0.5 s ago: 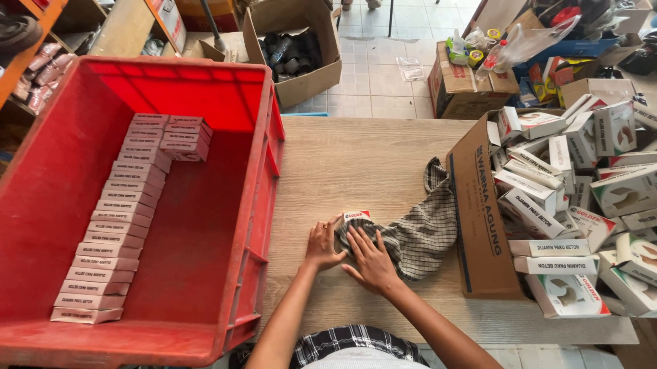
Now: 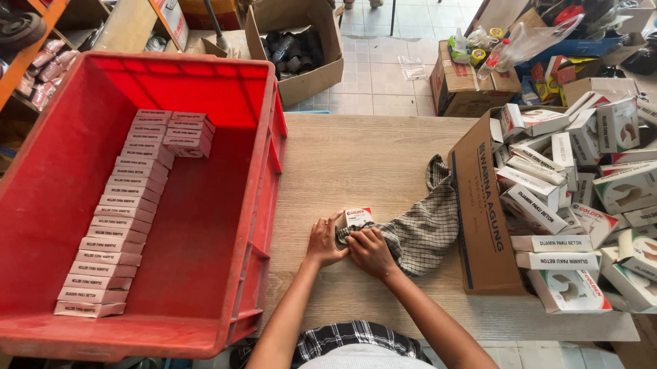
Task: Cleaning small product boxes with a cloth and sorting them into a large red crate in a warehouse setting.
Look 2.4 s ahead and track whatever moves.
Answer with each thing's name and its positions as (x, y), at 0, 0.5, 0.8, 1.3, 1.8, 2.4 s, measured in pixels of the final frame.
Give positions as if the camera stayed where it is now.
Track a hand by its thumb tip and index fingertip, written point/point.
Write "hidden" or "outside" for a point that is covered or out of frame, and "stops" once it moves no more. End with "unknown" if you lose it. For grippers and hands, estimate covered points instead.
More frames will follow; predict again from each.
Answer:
right hand: (348, 247)/(346, 238) (352, 231)/(350, 215) (352, 236)/(347, 223) (355, 227)/(355, 216) (353, 248)/(344, 236) (337, 232)/(351, 210)

